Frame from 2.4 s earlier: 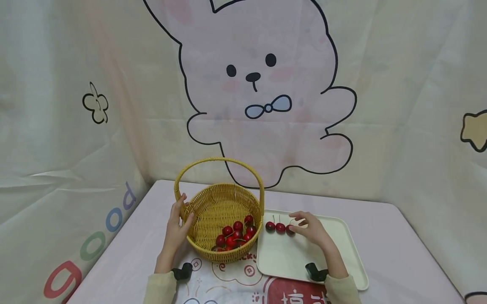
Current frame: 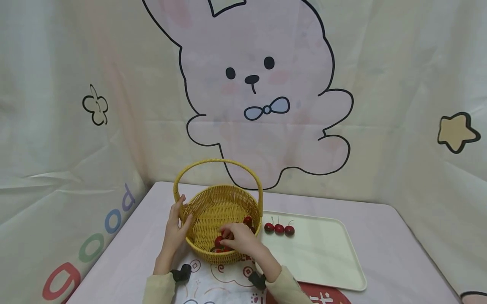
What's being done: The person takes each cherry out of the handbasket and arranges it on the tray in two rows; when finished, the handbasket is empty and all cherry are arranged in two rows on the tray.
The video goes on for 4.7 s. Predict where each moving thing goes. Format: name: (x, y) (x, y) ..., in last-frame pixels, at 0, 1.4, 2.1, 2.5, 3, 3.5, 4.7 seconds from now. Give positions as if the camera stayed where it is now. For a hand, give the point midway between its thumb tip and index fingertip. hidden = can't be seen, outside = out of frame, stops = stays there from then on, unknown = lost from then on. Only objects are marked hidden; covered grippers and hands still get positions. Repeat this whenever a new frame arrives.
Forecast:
red cherry: (219, 241) (212, 238) (212, 229) (216, 225) (225, 224) (232, 224) (260, 223)
right hand: (222, 239) (209, 244) (210, 232) (214, 228) (225, 224) (233, 226) (263, 223)

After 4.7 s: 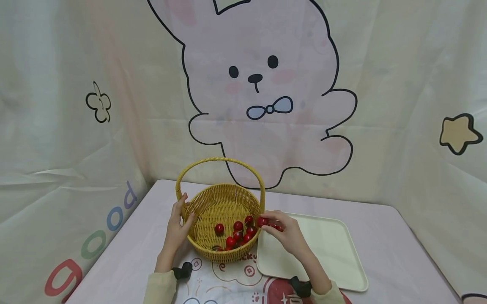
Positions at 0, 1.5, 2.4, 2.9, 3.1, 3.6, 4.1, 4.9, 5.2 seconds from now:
red cherry: (263, 222) (304, 223) (304, 232) stops
right hand: (266, 223) (307, 225) (309, 234) (308, 234) (308, 234) (307, 233) (305, 228) (278, 228) (259, 231)

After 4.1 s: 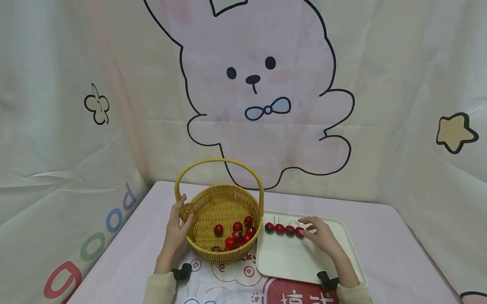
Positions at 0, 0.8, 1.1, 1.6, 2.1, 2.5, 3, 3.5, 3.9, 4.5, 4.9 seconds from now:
right hand: (304, 228) (277, 228) (258, 231) (233, 231) (221, 232) (219, 233) (218, 232) (219, 233) (218, 231) (218, 225) (222, 225)

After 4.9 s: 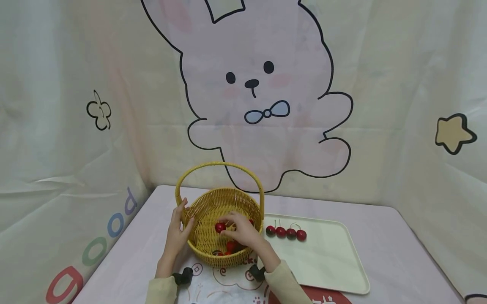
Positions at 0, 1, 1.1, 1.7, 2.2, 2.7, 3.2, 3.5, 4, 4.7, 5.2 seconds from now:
red cherry: (221, 227) (238, 227) (242, 227) (259, 230) (278, 229) (295, 225) (306, 225) (311, 228) (313, 233) (311, 235) (312, 237)
right hand: (222, 228) (241, 230) (244, 230) (262, 233) (282, 231) (298, 228) (312, 227) (315, 230) (317, 236) (317, 238) (317, 233)

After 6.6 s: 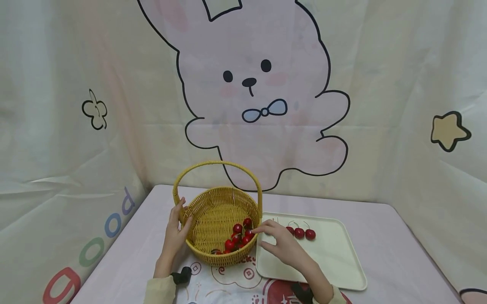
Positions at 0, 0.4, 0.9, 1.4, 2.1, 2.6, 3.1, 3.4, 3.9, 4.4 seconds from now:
red cherry: (215, 253) (215, 253) (215, 253) (215, 253) (215, 251) (213, 250) (210, 246) (210, 242) (214, 237) (223, 232)
right hand: (258, 240) (238, 245) (221, 246) (216, 250) (216, 255) (213, 252) (210, 248) (211, 244) (214, 239) (223, 235)

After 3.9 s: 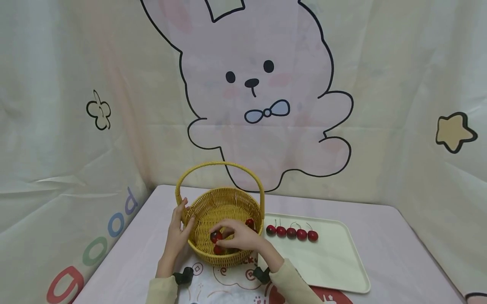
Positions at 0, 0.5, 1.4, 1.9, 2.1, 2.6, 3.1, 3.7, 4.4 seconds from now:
red cherry: (216, 237) (225, 233) (237, 232) (246, 229) (250, 227) (264, 228) (283, 229) (304, 227) (325, 230)
right hand: (216, 239) (225, 236) (237, 234) (247, 232) (252, 230) (266, 232) (284, 232) (306, 230) (329, 232)

